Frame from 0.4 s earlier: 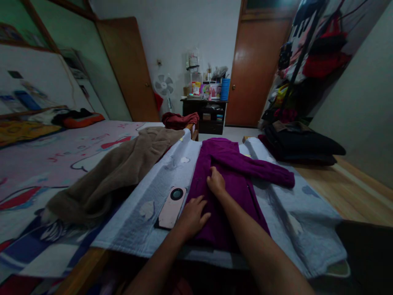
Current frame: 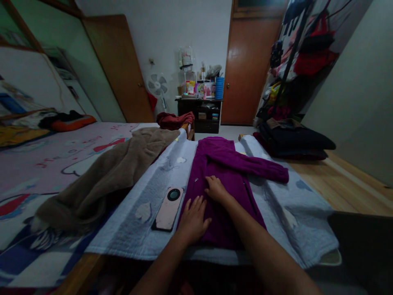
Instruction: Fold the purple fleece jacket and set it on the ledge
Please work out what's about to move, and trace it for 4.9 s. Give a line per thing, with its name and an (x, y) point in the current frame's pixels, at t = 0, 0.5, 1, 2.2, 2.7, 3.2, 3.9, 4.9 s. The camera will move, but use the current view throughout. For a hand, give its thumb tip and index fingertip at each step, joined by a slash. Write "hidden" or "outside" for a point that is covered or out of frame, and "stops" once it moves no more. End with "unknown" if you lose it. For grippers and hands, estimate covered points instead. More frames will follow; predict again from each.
left hand: (209, 218)/(207, 201) (202, 220)/(204, 217) (202, 233)/(204, 221) (190, 232)/(195, 228) (186, 234)/(197, 224) (204, 221)/(201, 221) (204, 202)/(203, 190) (215, 223)/(211, 203)
right hand: (207, 190)/(205, 180) (213, 230)/(205, 217) (212, 233)/(207, 228) (211, 197)/(208, 196) (204, 191)/(208, 182) (209, 197)/(209, 190) (213, 196)/(209, 188) (224, 214)/(218, 205)

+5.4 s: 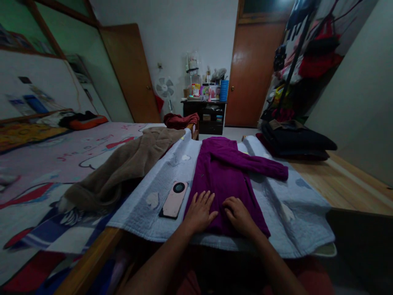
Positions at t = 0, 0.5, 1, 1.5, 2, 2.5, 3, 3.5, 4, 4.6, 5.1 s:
purple fleece jacket: (225, 178) (224, 178) (223, 178) (222, 173) (223, 175) (224, 172) (222, 172) (222, 171) (221, 170) (219, 171) (218, 170)
right hand: (227, 208)/(222, 207) (227, 208)/(222, 207) (226, 207)/(222, 206) (227, 171)/(222, 171) (236, 159)/(232, 159) (240, 155)/(238, 157) (240, 147)/(240, 147) (236, 149)/(238, 150) (222, 147)/(222, 143) (216, 156)/(216, 153) (216, 155)/(216, 153)

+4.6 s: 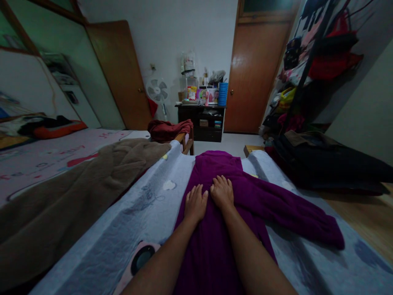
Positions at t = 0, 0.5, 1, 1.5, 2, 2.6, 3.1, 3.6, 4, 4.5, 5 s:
left hand: (205, 193)/(203, 186) (203, 173)/(203, 171) (201, 158)/(195, 156) (204, 158)/(202, 151) (203, 163)/(206, 161) (208, 168)/(207, 160) (214, 170)/(211, 163) (215, 170)/(213, 162) (218, 171)/(217, 164) (207, 166)/(208, 162) (207, 173)/(208, 167)

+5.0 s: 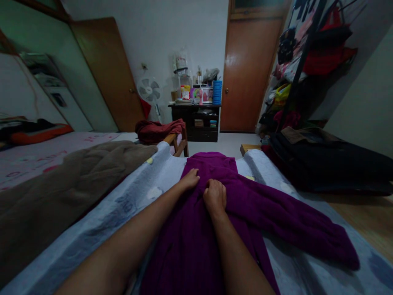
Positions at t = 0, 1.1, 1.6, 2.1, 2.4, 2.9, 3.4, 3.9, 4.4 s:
purple fleece jacket: (211, 213) (210, 214) (212, 217) (215, 223) (214, 223) (214, 220) (212, 231) (210, 255) (206, 276)
left hand: (198, 176)/(199, 170) (201, 191)/(199, 181) (201, 190)/(199, 181) (201, 190)/(199, 181) (201, 190)/(199, 181) (201, 190)/(199, 181) (200, 189)/(200, 182) (193, 232)/(200, 216) outside/(188, 289)
right hand: (210, 188)/(207, 185) (208, 179)/(212, 171) (229, 193)/(233, 184) (260, 212)/(261, 201) (277, 215)/(277, 200) (310, 216)/(312, 214) (314, 213)/(316, 215) (265, 260)/(258, 238) outside

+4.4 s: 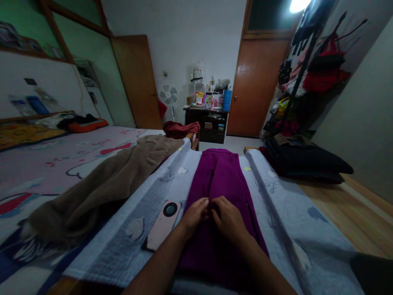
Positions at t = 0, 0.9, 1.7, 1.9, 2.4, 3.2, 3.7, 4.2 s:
left hand: (210, 200)/(212, 201) (207, 214)/(207, 197) (199, 235)/(209, 220) (197, 232)/(204, 220) (208, 228)/(212, 216) (212, 164)/(207, 159) (210, 165)/(208, 161) (209, 165)/(208, 162)
right hand: (215, 210)/(211, 207) (230, 236)/(218, 226) (225, 196)/(223, 197) (223, 183)/(223, 177) (214, 188)/(214, 178) (237, 186)/(227, 176) (226, 184)/(225, 173) (233, 179)/(229, 177)

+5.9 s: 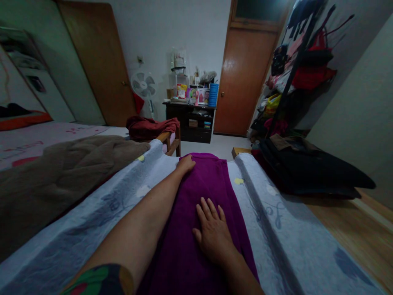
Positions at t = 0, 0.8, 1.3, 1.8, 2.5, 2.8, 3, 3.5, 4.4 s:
purple fleece jacket: (203, 213) (202, 213) (200, 213) (198, 214) (196, 233) (197, 246) (197, 250) (196, 261) (197, 267)
left hand: (194, 162)/(194, 159) (189, 164)/(193, 156) (202, 176)/(197, 168) (197, 180)/(197, 173) (199, 199)/(200, 187) (196, 240)/(204, 221) outside/(199, 269) outside/(198, 285) outside

